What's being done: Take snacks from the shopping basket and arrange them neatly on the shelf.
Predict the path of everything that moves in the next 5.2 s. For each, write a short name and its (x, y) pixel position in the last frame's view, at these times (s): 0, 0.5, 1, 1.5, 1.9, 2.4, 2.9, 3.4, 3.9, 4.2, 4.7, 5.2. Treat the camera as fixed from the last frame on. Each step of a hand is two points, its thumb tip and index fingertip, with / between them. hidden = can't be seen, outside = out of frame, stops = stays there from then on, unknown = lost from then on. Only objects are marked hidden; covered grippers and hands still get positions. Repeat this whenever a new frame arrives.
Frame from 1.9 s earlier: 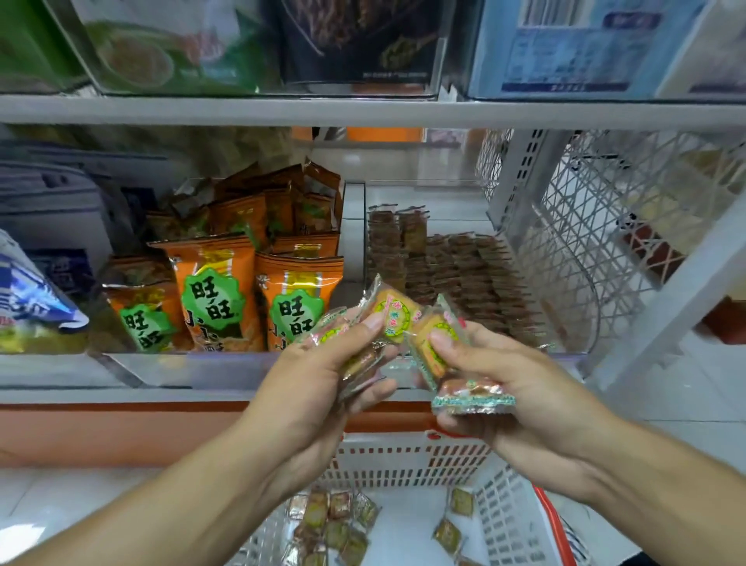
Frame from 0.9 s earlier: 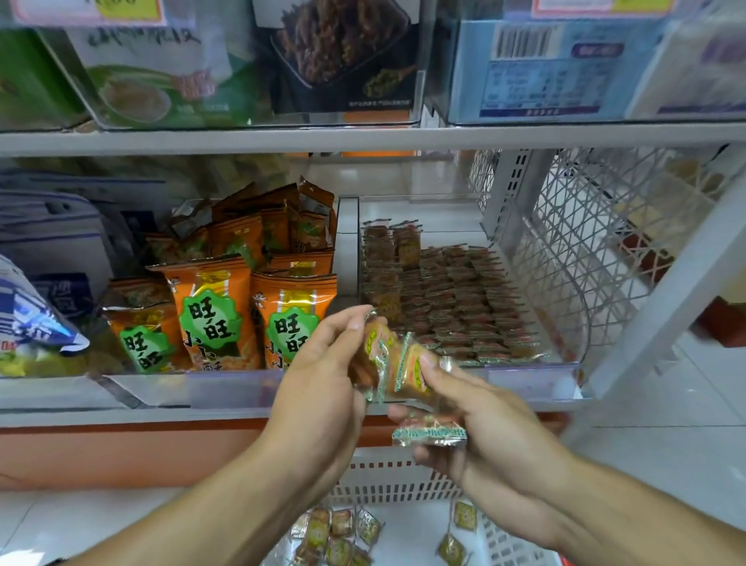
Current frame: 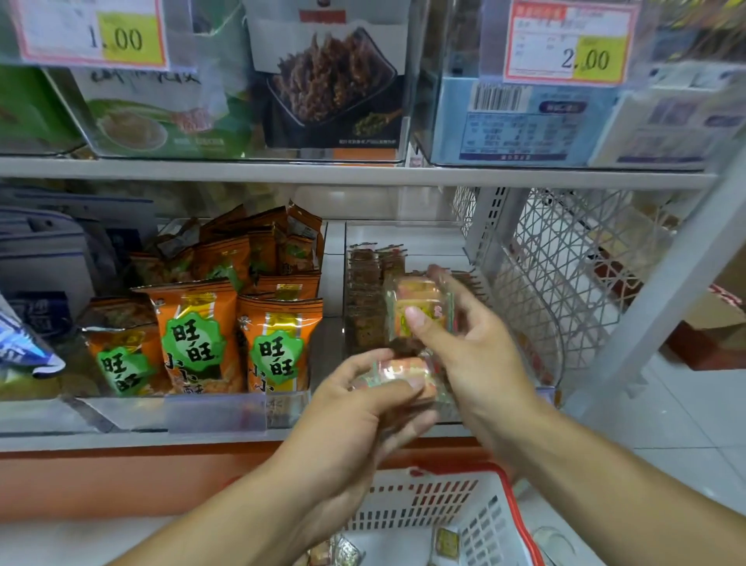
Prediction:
stack of small wrapped biscuits: (418, 310) (396, 273) (389, 273) (393, 275) (393, 275) (393, 275) (393, 275) (393, 275) (393, 275) (393, 275) hidden hidden
pair of small wrapped biscuits: (403, 378) (391, 353) (389, 356) (380, 343) (383, 345) (410, 377) (408, 367) (410, 338) (416, 360) (410, 363) (410, 304) (399, 308)
left hand: (427, 390)/(408, 352) (407, 351)/(371, 309) (405, 354)/(372, 312) (407, 357)/(381, 314) (381, 329)/(385, 320) (398, 355)/(409, 368) (399, 364)/(408, 352) (368, 358)/(382, 334) (398, 368)/(401, 341) (400, 331)/(409, 339) (429, 424)/(418, 341) (389, 401)/(388, 330)
right hand: (405, 313)/(422, 267) (405, 297)/(393, 260) (397, 291)/(393, 256) (405, 251)/(402, 250) (417, 333)/(407, 320) (459, 380)/(449, 356) (434, 343)/(408, 336) (460, 327)/(442, 298) (426, 379)/(406, 316) (409, 378)/(397, 314) (404, 309)/(406, 281) (412, 312)/(403, 275)

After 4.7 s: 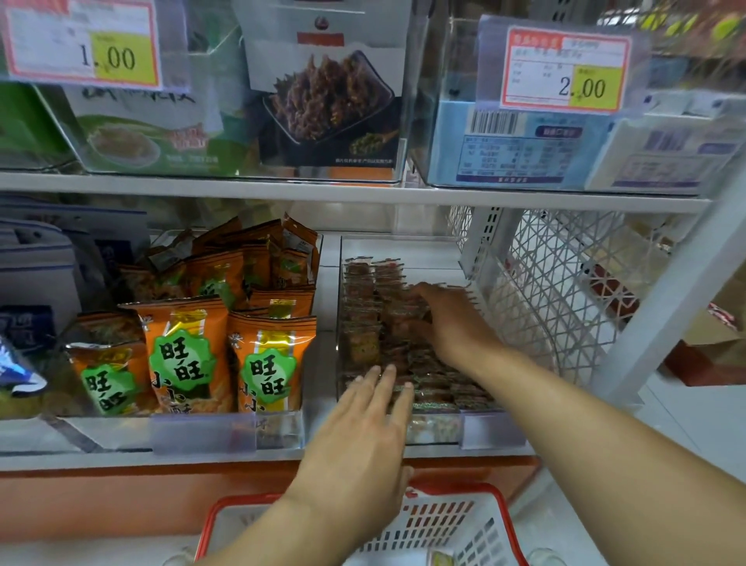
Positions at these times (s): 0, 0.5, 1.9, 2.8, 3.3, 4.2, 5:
handful of small wrapped biscuits: hidden hidden outside (381, 556) (405, 420) (400, 417) (402, 407)
left hand: (424, 446)/(413, 360) (382, 420)/(382, 347) outside outside (452, 485)/(444, 420) (391, 402)/(406, 381) (424, 455)/(406, 385)
right hand: (399, 325)/(402, 296) (407, 327)/(398, 289) outside outside/(382, 560) (407, 435)/(405, 397) (421, 437)/(384, 396) (451, 384)/(438, 384)

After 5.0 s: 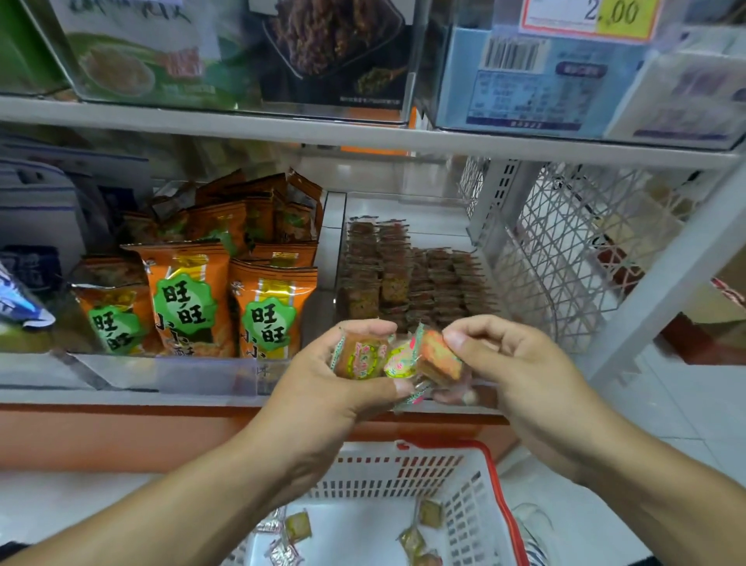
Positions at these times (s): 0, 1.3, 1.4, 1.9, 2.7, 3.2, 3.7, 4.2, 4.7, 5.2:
handful of small wrapped biscuits: (399, 359) (420, 380) (420, 379) (413, 351) (397, 348) (396, 362) (387, 399) (394, 390) (442, 260) (423, 239)
left hand: (417, 401)/(403, 336) (419, 391)/(420, 352) (411, 372)/(410, 338) (360, 308)/(387, 300) (352, 298)/(384, 276) (352, 283)/(418, 329) (385, 330)/(419, 348) (366, 301)/(420, 346) (448, 389)/(442, 300) (436, 415)/(438, 323)
right hand: (448, 336)/(435, 336) (462, 406)/(425, 352) (464, 419)/(421, 359) (445, 370)/(422, 330) (403, 382)/(378, 334) (409, 393)/(379, 307) (395, 435)/(361, 322) (389, 431)/(365, 316) (433, 275)/(438, 244) (417, 253)/(429, 216)

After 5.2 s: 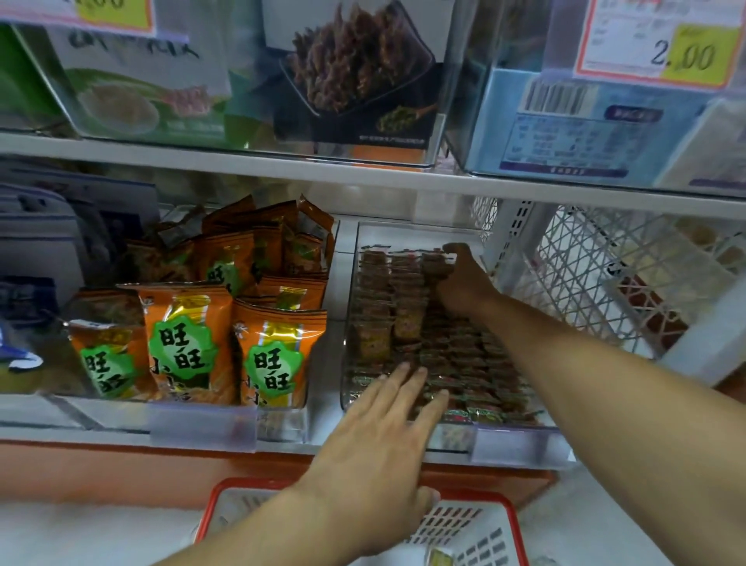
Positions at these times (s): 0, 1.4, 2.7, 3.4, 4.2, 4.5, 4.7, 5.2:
small bunch of wrapped biscuits: hidden hidden hidden outside (464, 457) (503, 388) (434, 407) (409, 406)
bunch of green-edged wrapped biscuits: hidden hidden hidden (334, 544) (387, 428) (371, 415) (364, 423) (343, 402)
left hand: (454, 478)/(456, 371) outside outside outside (415, 421)/(430, 410) (399, 410)/(401, 395) (410, 408)/(413, 392) (385, 384)/(400, 372)
right hand: (430, 286)/(444, 246) outside outside outside/(381, 555) (444, 518)/(395, 425) (468, 419)/(483, 375) (444, 445)/(412, 389) (406, 436)/(424, 364)

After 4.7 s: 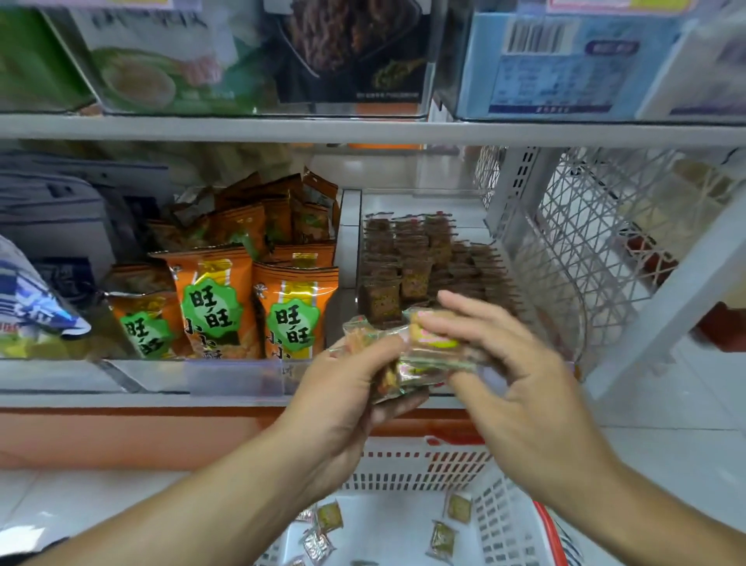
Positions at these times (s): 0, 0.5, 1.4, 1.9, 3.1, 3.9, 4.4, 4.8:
small bunch of wrapped biscuits: (441, 338) (418, 341) (434, 348) (436, 353) (449, 339) (451, 349) (434, 392) (455, 307)
bunch of green-edged wrapped biscuits: (379, 359) (359, 342) (365, 336) (371, 342) (357, 333) (367, 340) (374, 359) (385, 307)
left hand: (419, 340)/(422, 333) (396, 322)/(409, 316) (416, 346)/(389, 310) (416, 340)/(419, 333) (403, 358)/(388, 311) (400, 329)/(407, 329) (423, 336)/(433, 356) (416, 295)/(422, 301)
right hand: (451, 372)/(420, 322) (417, 365)/(430, 305) (442, 369)/(405, 346) (448, 363)/(407, 340) (457, 343)/(426, 325) (454, 383)/(444, 339) (449, 418)/(430, 374) (458, 325)/(453, 287)

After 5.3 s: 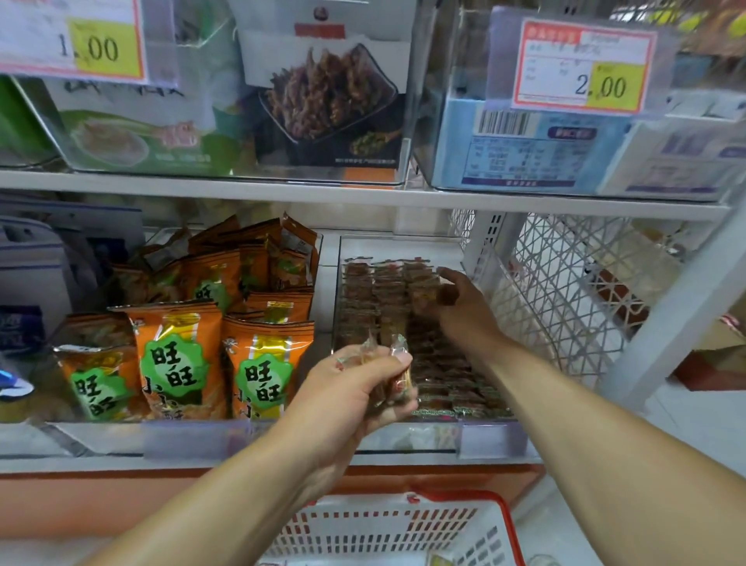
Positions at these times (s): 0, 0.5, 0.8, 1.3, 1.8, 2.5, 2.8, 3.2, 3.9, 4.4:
bunch of green-edged wrapped biscuits: (385, 373) (383, 380) (370, 371) (389, 407) (390, 423) (393, 370) (433, 355) (405, 331) (398, 333) hidden
single wrapped biscuit with yellow-green label: hidden hidden hidden hidden hidden (353, 372) (371, 385) (381, 393) (382, 386) (407, 361)
left hand: (408, 356)/(400, 354) (406, 364)/(404, 364) (383, 348)/(406, 348) (394, 360)/(437, 383) (392, 342)/(438, 399) (362, 336)/(376, 324) (357, 373)/(374, 368) (365, 382)/(382, 373) (365, 375)/(376, 369) (393, 364)/(398, 354)
right hand: (413, 304)/(430, 269) (432, 325)/(420, 281) (395, 307)/(381, 303) (416, 419)/(392, 346) (404, 449)/(407, 395) (408, 363)/(372, 365) (425, 369)/(418, 342) (402, 347)/(396, 312) (424, 354)/(393, 323) (405, 365)/(409, 346)

